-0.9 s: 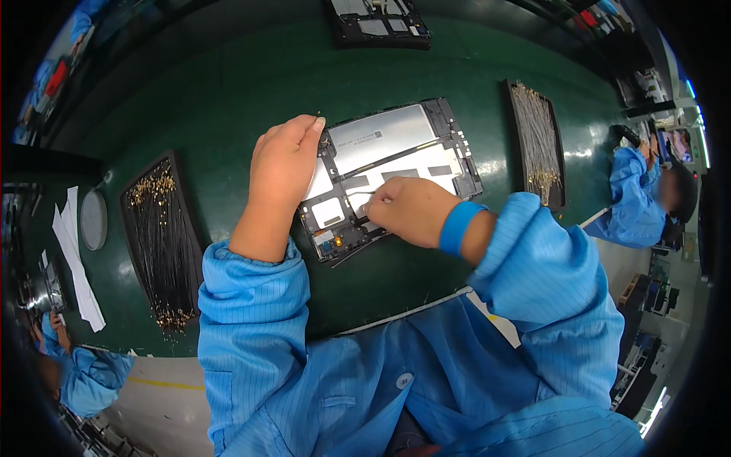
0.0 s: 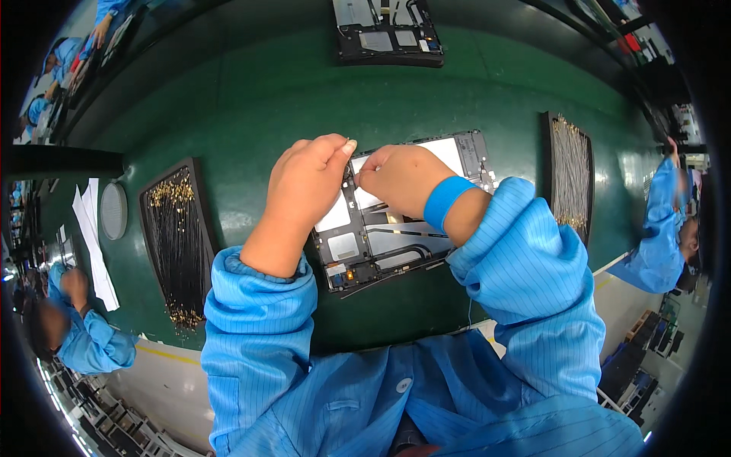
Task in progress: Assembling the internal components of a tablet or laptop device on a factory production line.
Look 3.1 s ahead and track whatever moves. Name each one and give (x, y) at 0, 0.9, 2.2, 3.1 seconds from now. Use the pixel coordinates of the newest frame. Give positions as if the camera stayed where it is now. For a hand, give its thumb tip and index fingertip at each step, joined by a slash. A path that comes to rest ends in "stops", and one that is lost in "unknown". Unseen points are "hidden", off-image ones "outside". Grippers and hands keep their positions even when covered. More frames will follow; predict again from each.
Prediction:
white pen-shaped tool: hidden hidden (409, 192) (496, 290)
left hand: (349, 148)/(343, 147) (347, 144)/(343, 142) (327, 222)/(329, 208) (288, 242)/(303, 239)
right hand: (363, 177)/(368, 180) (357, 173)/(372, 181) (355, 180)/(371, 185) (478, 253)/(460, 248)

